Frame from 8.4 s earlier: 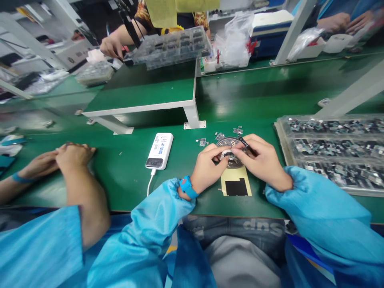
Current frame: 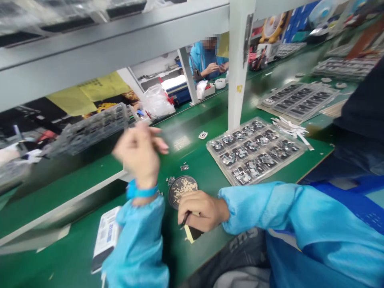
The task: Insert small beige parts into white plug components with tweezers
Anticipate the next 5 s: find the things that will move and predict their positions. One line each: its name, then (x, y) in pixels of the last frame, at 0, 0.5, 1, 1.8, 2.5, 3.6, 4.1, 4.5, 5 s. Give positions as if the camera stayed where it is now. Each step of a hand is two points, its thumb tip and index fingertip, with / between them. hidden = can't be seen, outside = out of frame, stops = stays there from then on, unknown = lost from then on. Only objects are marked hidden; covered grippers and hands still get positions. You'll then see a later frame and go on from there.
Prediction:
black tweezers: (185, 219) (188, 195) (185, 194) (182, 199) (186, 193) (189, 189) (189, 190) (188, 190) (189, 187)
white plug component: (203, 135) (198, 139) (154, 196) (172, 205) (177, 210) stops
left hand: (146, 124)/(166, 133) (204, 140)/(199, 141) (159, 183)/(165, 179) (178, 203)/(178, 190) (183, 205)/(185, 200) (180, 208)/(184, 198) stops
right hand: (180, 224)/(182, 225) (181, 200)/(192, 217) (177, 208)/(181, 205) (178, 215)/(180, 209) (181, 196)/(183, 193) (180, 201)/(179, 199) (180, 201)/(179, 198) (180, 200)/(180, 197) (181, 198)/(181, 194)

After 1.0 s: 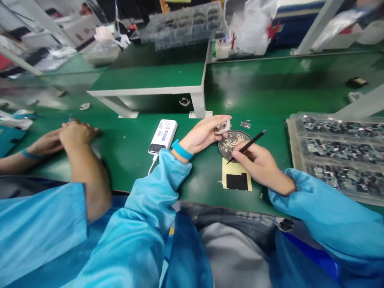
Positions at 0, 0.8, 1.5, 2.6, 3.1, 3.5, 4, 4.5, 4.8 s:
black tweezers: (247, 146) (250, 149) (268, 146) (265, 145) (264, 145) (264, 145) (262, 142) (265, 141) (368, 133)
white plug component: (223, 127) (227, 148) (230, 155) (228, 154) (228, 155) (228, 155) (229, 154) (225, 145) (237, 144)
left hand: (228, 119)/(232, 120) (230, 150)/(236, 139) (236, 155)/(238, 152) (230, 155)/(239, 150) (229, 155)/(239, 150) (229, 155)/(239, 149) (228, 153)/(239, 148) (227, 144)/(233, 139) (236, 144)/(242, 135)
right hand: (233, 154)/(233, 154) (235, 159)/(238, 156) (256, 145)/(262, 144) (242, 149)/(244, 147) (242, 149)/(244, 146) (243, 148)/(245, 146) (243, 148)/(245, 144) (251, 149)/(251, 149) (340, 135)/(333, 135)

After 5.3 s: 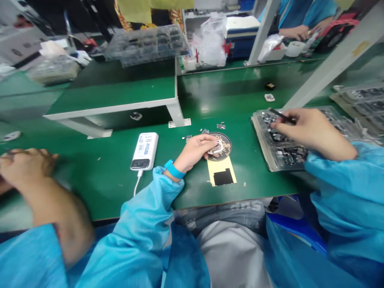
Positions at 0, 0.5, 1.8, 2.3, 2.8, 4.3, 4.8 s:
black tweezers: (282, 117) (235, 139) (233, 133) (233, 134) (233, 133) (229, 139) (227, 141)
white plug component: (215, 148) (214, 142) (219, 141) (219, 141) (220, 142) (215, 143) (214, 143)
left hand: (221, 141)/(218, 142) (210, 128)/(214, 133) (222, 145)/(221, 130) (222, 145)/(222, 132) (224, 144)/(224, 133) (216, 142)/(223, 138) (212, 140)/(218, 138)
right hand: (271, 126)/(277, 127) (220, 145)/(220, 142) (221, 139)/(229, 151) (220, 140)/(229, 152) (219, 142)/(220, 136) (221, 144)/(220, 140) (219, 144)/(219, 142)

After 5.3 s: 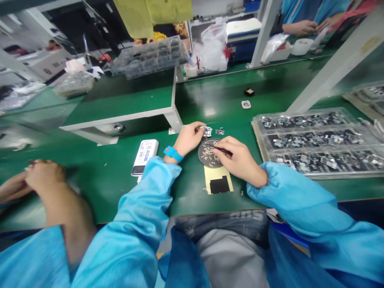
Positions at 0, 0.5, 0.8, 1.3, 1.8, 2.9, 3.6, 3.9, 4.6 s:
black tweezers: (223, 150) (231, 147) (230, 146) (221, 156) (218, 162) (231, 147) stops
white plug component: (207, 131) (199, 114) stops
white plug component: (246, 104) (244, 104) (235, 106) (197, 141) (200, 154) (209, 156) (209, 155) (208, 154) (207, 152)
small circuit board: (208, 132) (198, 113) stops
left hand: (204, 128)/(207, 126) (247, 112)/(242, 99) (236, 113)/(236, 102) (209, 148)/(202, 136) (210, 149)/(206, 145) (212, 153)/(212, 148) (212, 152)/(211, 148) (211, 151)/(211, 148) (209, 152)/(210, 145)
right hand: (215, 151)/(211, 148) (224, 148)/(222, 149) (225, 144)/(228, 157) (212, 163)/(215, 161) (212, 171)/(213, 169) (221, 150)/(220, 148) stops

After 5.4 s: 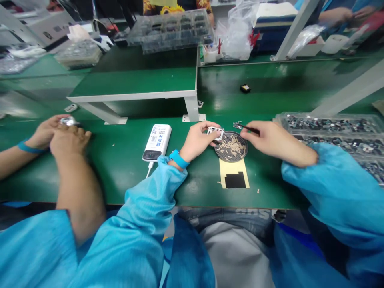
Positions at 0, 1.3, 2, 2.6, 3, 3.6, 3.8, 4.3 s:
black tweezers: (250, 129) (248, 139) (250, 136) (249, 135) (251, 136) (249, 136) (247, 135) (245, 138)
white plug component: (215, 134) (229, 139) (231, 139) (232, 138) (232, 140) (233, 142) (231, 139) (227, 141)
small circuit board: (238, 126) (230, 139) (232, 139) (231, 139) (231, 140) hidden hidden hidden
left hand: (221, 132)/(219, 128) (224, 149)/(232, 130) (234, 146)/(234, 130) (233, 145)/(235, 131) (237, 145)/(236, 134) (234, 144)/(236, 137) (231, 143)/(235, 136) (227, 144)/(233, 137)
right hand: (240, 133)/(244, 137) (234, 144)/(235, 145) (236, 140)/(240, 148) (236, 139)/(240, 148) (233, 142)/(236, 136) (231, 141)/(236, 142) (232, 139)/(233, 134) (233, 143)/(233, 140)

